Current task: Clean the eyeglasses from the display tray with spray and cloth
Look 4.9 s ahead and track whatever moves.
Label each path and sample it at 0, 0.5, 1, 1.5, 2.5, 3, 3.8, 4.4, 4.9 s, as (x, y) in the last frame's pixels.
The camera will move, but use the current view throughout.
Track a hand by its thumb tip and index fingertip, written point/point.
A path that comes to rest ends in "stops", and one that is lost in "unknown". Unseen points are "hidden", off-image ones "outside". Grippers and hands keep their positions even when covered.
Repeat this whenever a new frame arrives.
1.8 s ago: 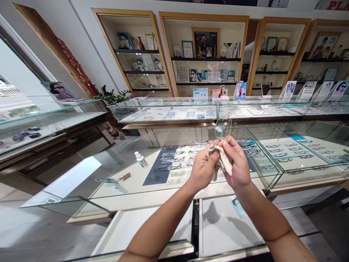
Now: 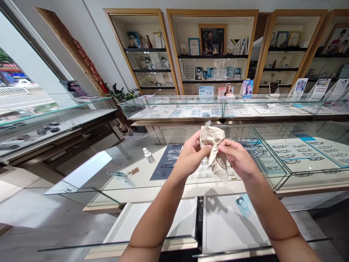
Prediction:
beige cleaning cloth: (214, 148) (213, 148) (212, 147) (207, 153) (208, 151) (214, 142) (223, 151) (222, 151) (220, 155)
thin gold-rimmed eyeglasses: (215, 143) (215, 143) (214, 144) (209, 145) (210, 142) (233, 133) (231, 131) (227, 133) (223, 136)
left hand: (219, 145)/(216, 137) (204, 134)/(214, 136) (218, 142)/(214, 135) (206, 134)/(204, 144) (202, 133)/(208, 146) (204, 136)/(212, 139) (232, 159)/(219, 142) (234, 157)/(216, 136) (228, 150)/(221, 147)
right hand: (217, 146)/(221, 152) (215, 147)/(219, 153) (216, 148)/(221, 154) (207, 156)/(212, 161) (211, 155)/(215, 162) (233, 133)/(231, 139) (228, 136)/(224, 142) (227, 138)/(224, 144) (224, 138)/(221, 141)

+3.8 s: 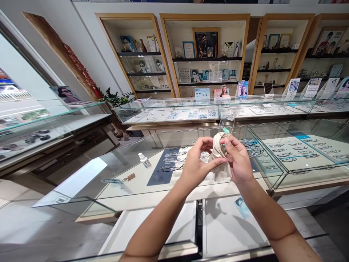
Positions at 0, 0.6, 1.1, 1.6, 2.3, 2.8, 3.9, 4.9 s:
beige cleaning cloth: (219, 153) (218, 152) (216, 157) (217, 158) (218, 164) (220, 168) (194, 152) (193, 159)
thin gold-rimmed eyeglasses: (226, 132) (222, 135) (218, 138) (222, 135) (218, 138) (220, 139) (215, 151) (213, 152)
left hand: (229, 160)/(216, 144) (230, 159)/(212, 138) (224, 152)/(218, 149) (224, 151)/(214, 143) (223, 152)/(220, 153) (220, 149)/(221, 157) (219, 156)/(206, 133) (220, 161)/(205, 141)
right hand: (223, 138)/(220, 144) (222, 140)/(220, 145) (220, 140)/(217, 143) (223, 139)/(222, 142) (218, 142)/(214, 146) (218, 142)/(215, 145) (223, 152)/(225, 164) (225, 154)/(226, 166)

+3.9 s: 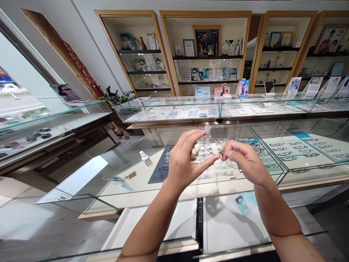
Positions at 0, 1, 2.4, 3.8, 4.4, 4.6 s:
beige cleaning cloth: (195, 151) (194, 157) (181, 149) stops
thin gold-rimmed eyeglasses: (216, 149) (215, 151) (213, 139) (214, 136) stops
left hand: (220, 154)/(207, 131) (221, 159)/(207, 139) (209, 148)/(189, 137) (203, 142)/(188, 135) stops
right hand: (224, 151)/(226, 162) (226, 153)/(227, 164) (226, 146)/(232, 133) (226, 141)/(235, 128) (226, 141)/(233, 129) (227, 140)/(232, 128)

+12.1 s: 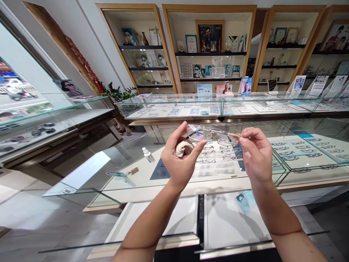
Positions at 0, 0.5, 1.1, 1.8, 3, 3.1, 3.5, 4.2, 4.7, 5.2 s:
beige cleaning cloth: (183, 148) (181, 149) (204, 166) (196, 173) (193, 176) (193, 176) (193, 176) (193, 176) (196, 178) (196, 178)
thin gold-rimmed eyeglasses: (213, 135) (212, 138) (222, 147) (250, 145) (254, 152) (253, 151) hidden hidden hidden hidden
black-rimmed eyeglasses: hidden hidden hidden hidden hidden hidden (252, 144) (250, 140) (221, 161) (217, 164)
left hand: (206, 139)/(186, 122) (204, 138)/(186, 127) (214, 143)/(215, 141) (209, 163)/(204, 162) (200, 165)/(196, 163) (200, 165)/(196, 164) (199, 167)/(197, 165) (198, 167)/(196, 166) (204, 172)/(200, 171) (205, 168)/(201, 169)
right hand: (240, 137)/(244, 137) (238, 136)/(241, 136) (221, 153)/(217, 137) (251, 147)/(252, 144) (262, 156)/(260, 154) (262, 156)/(260, 154) (256, 147)/(258, 145) (258, 138)/(254, 139) (224, 164)/(218, 163) (220, 167)/(213, 166)

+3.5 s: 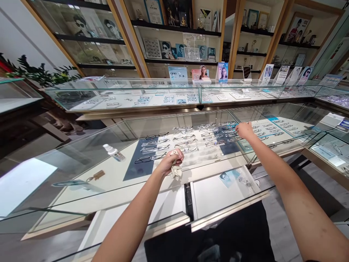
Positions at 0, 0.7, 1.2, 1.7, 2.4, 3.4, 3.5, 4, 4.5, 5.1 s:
black-rimmed eyeglasses: (231, 130) (230, 126) (204, 148) (200, 152) (196, 155) (195, 158) (195, 158) (198, 151) stops
left hand: (182, 157)/(179, 156) (181, 158)/(178, 157) (187, 162)/(183, 161) (188, 157)/(184, 159) (188, 162)/(185, 162) (194, 159)/(188, 161) (193, 158)/(188, 161) (181, 154)/(177, 156) (174, 150)/(167, 154) (175, 150)/(169, 153)
right hand: (236, 132)/(236, 130) (237, 123)/(233, 124) (207, 150)/(201, 151) (203, 154)/(196, 154) (200, 157)/(193, 157) (198, 161)/(191, 161) (198, 160)/(192, 160) (203, 153)/(198, 157) (203, 148)/(200, 157) (205, 147)/(201, 152)

